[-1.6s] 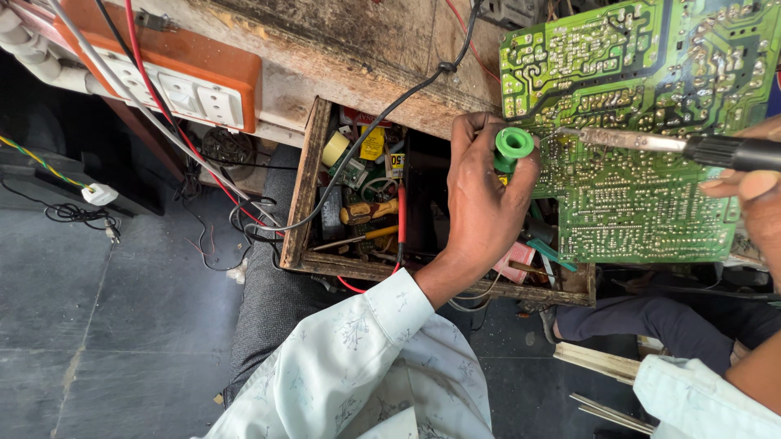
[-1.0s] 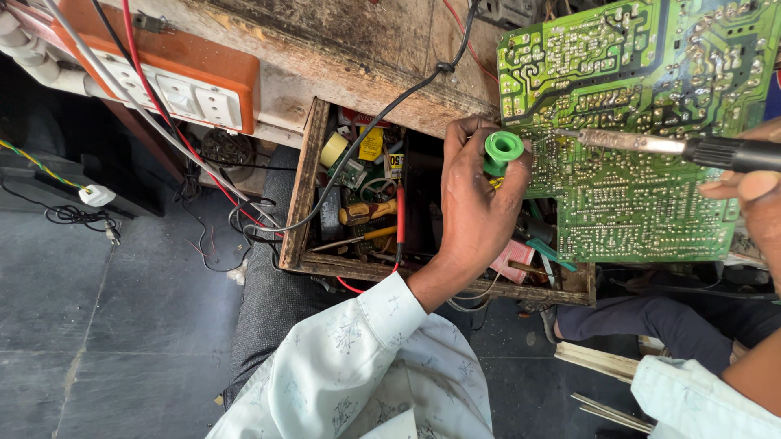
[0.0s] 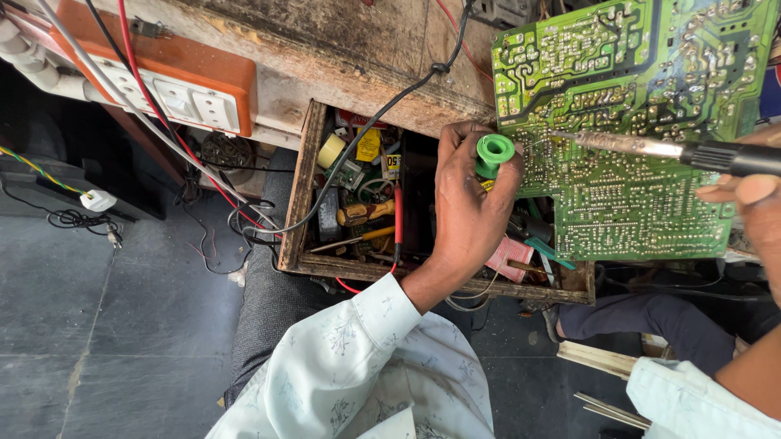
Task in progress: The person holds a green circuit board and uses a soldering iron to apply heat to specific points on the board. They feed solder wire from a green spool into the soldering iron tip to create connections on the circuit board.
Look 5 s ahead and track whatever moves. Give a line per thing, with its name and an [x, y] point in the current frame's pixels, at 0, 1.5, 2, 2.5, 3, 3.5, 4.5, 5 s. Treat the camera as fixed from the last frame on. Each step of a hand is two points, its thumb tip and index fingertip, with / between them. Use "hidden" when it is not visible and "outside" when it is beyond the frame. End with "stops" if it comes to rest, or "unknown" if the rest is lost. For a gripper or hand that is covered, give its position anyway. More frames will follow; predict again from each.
green circuit board: [638, 127] [637, 126] [631, 128] [632, 127] [631, 126] [654, 106] stops
soldering iron: [689, 152] [696, 179] [689, 182] [695, 180] [689, 180] [700, 209] hidden hidden
green solder wire spool: [493, 154] [472, 150] [461, 151] [460, 151] [458, 156] [450, 173] [536, 232] [513, 239]
left hand: [517, 153]/[503, 151] [497, 148]/[500, 139] [475, 151]/[493, 136] [477, 151]/[492, 139] [482, 150]/[491, 149] [487, 170]/[462, 152] [556, 249]/[547, 239] [536, 252]/[535, 238]
right hand: [704, 191]/[693, 181] [750, 209]/[740, 201] [736, 209]/[745, 196] [740, 208]/[747, 194] [745, 212]/[754, 198] [724, 212]/[721, 201] [675, 158]/[684, 145] [652, 144]/[662, 138]

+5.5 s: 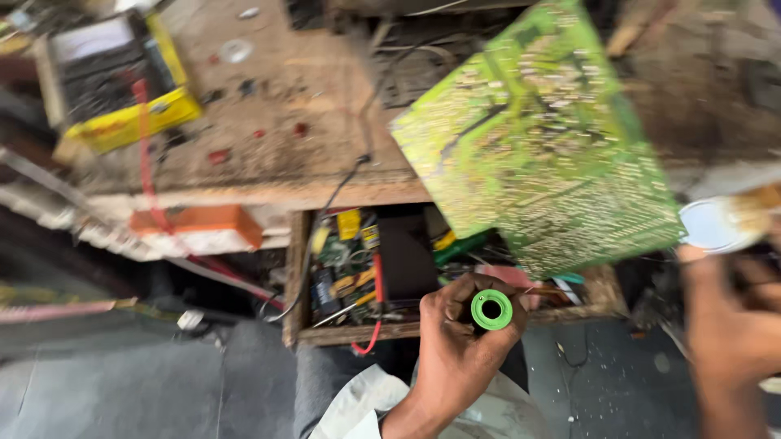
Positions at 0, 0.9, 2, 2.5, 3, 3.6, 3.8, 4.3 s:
soldering iron: hidden [697, 295] [696, 316] [670, 311] [664, 309] [657, 305] [668, 310] hidden
green solder wire spool: [491, 310] [516, 292] [577, 369] [557, 360] [548, 353] [532, 342] [512, 329] [427, 220]
small round flux tin: [720, 226] hidden [600, 369] [590, 372] [587, 373] [578, 369] [580, 365] [734, 269]
left hand: [524, 308]/[516, 309] [509, 298]/[514, 281] [604, 373]/[591, 358] [588, 366]/[573, 351] [585, 362]/[571, 350] [566, 357]/[560, 342] [551, 339]/[538, 325] [454, 204]/[444, 205]
right hand: [673, 241]/[751, 222] [609, 312]/[661, 310] [600, 399]/[691, 362] [594, 401]/[670, 356] [594, 399]/[670, 352] [587, 394]/[665, 347] [594, 392]/[676, 346] [728, 304]/[733, 280]

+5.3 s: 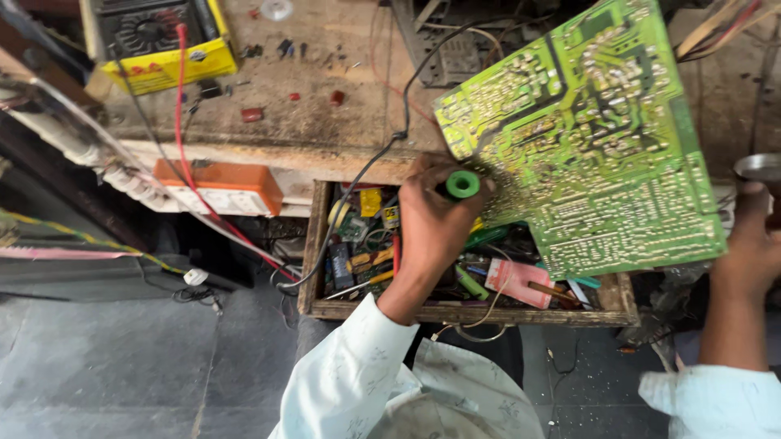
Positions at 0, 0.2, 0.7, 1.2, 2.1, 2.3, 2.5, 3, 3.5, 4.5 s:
green circuit board: [588, 149] [582, 145] [585, 144] [572, 151] [572, 151] [572, 151] [573, 146] [578, 150] stops
soldering iron: hidden hidden hidden hidden [633, 232] [675, 226] [684, 229] [660, 229] stops
green solder wire spool: [461, 185] [462, 186] [465, 189] [513, 288] [455, 225] [451, 205] [453, 192] [458, 194] stops
small round flux tin: [760, 168] [769, 154] [732, 146] hidden hidden hidden hidden hidden hidden hidden
left hand: [487, 185]/[474, 179] [491, 186]/[475, 186] [490, 190]/[474, 185] [545, 309]/[535, 302] [476, 230]/[477, 232] [471, 208]/[471, 209] [471, 194]/[470, 199] [477, 193]/[476, 195] [477, 193]/[478, 193] [472, 197]/[471, 201]
right hand: [750, 192]/[744, 184] [763, 180]/outside [732, 175]/[773, 150] [707, 295]/[765, 285] [643, 294]/[679, 256] [729, 294]/[735, 256] [757, 278]/[741, 257] [711, 264]/[721, 248] [704, 270]/[720, 251] [711, 265]/[721, 249]

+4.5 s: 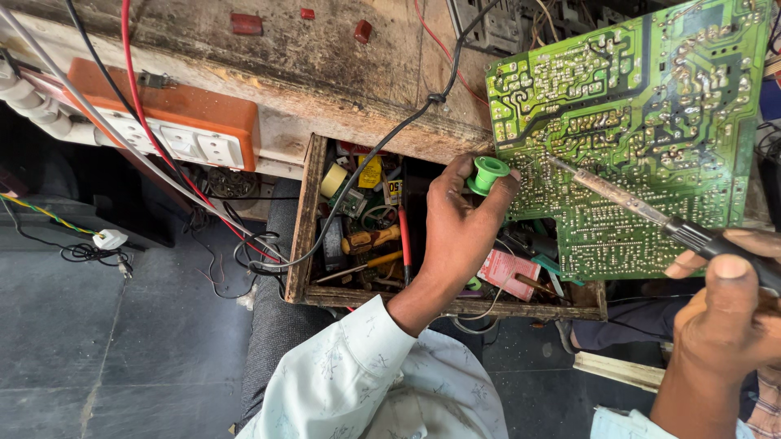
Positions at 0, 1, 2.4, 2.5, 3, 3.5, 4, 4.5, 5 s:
green circuit board: [637, 141] [639, 138] [643, 129] [646, 127] [651, 127] [653, 127] [647, 124] stops
soldering iron: [677, 228] [673, 224] [705, 208] [723, 208] [729, 207] [726, 205] [722, 203] [721, 202] [715, 203]
green solder wire spool: [488, 174] [493, 172] [482, 171] [481, 166] [496, 150] [499, 145] stops
left hand: [513, 176]/[506, 180] [521, 172]/[511, 173] [498, 175]/[504, 162] [497, 172]/[505, 160] [507, 159]/[512, 155] [512, 157]/[520, 153] [510, 154]/[528, 143] stops
right hand: [724, 268]/[726, 253] [727, 263]/[730, 249] [774, 243]/[750, 231] outside/[763, 230] outside/[771, 239] outside/[771, 234] outside/[766, 230] outside/[769, 229] [777, 233]/[766, 228]

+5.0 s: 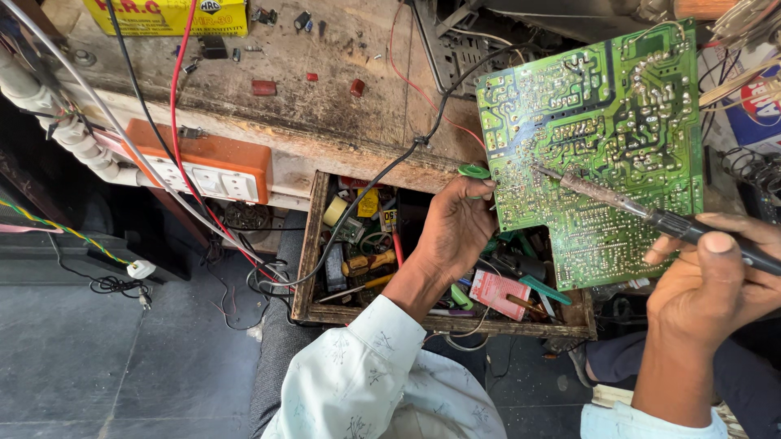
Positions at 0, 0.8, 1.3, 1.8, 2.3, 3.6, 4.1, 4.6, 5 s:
right hand: [710, 240]/[705, 238] [712, 237]/[704, 236] [718, 240]/[706, 238] [717, 239]/[707, 238] [717, 237]/[707, 237] [729, 241]/[715, 244] [705, 244]/[709, 244] [695, 246]/[705, 242] [696, 246]/[704, 241]

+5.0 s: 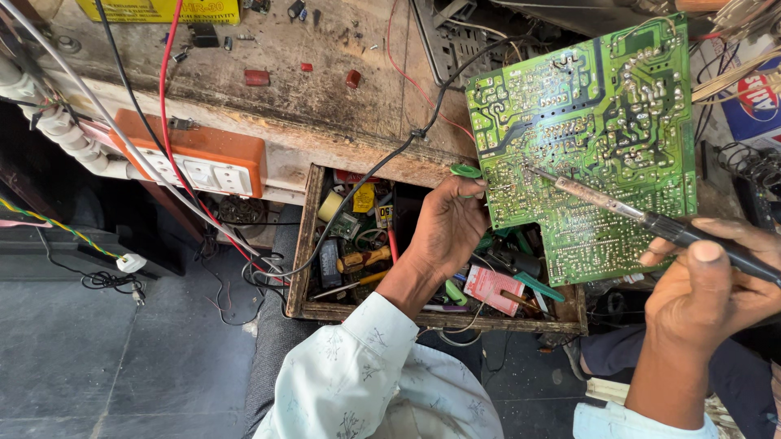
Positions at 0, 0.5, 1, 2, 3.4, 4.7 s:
soldering iron: [652, 222] [661, 220] [652, 226] [638, 224] [641, 223] [689, 220]
green solder wire spool: [466, 172] [466, 173] [466, 175] [479, 190] stops
left hand: [478, 183]/[490, 175] [478, 185]/[491, 174] [478, 186]/[485, 176] [498, 189]/[501, 180] [498, 190]/[501, 176] [496, 197]/[493, 188]
right hand: [697, 247]/[705, 241] [715, 247]/[708, 242] [704, 249]/[705, 245] [686, 246]/[690, 241] [690, 245]/[694, 238] [754, 257]/[718, 251]

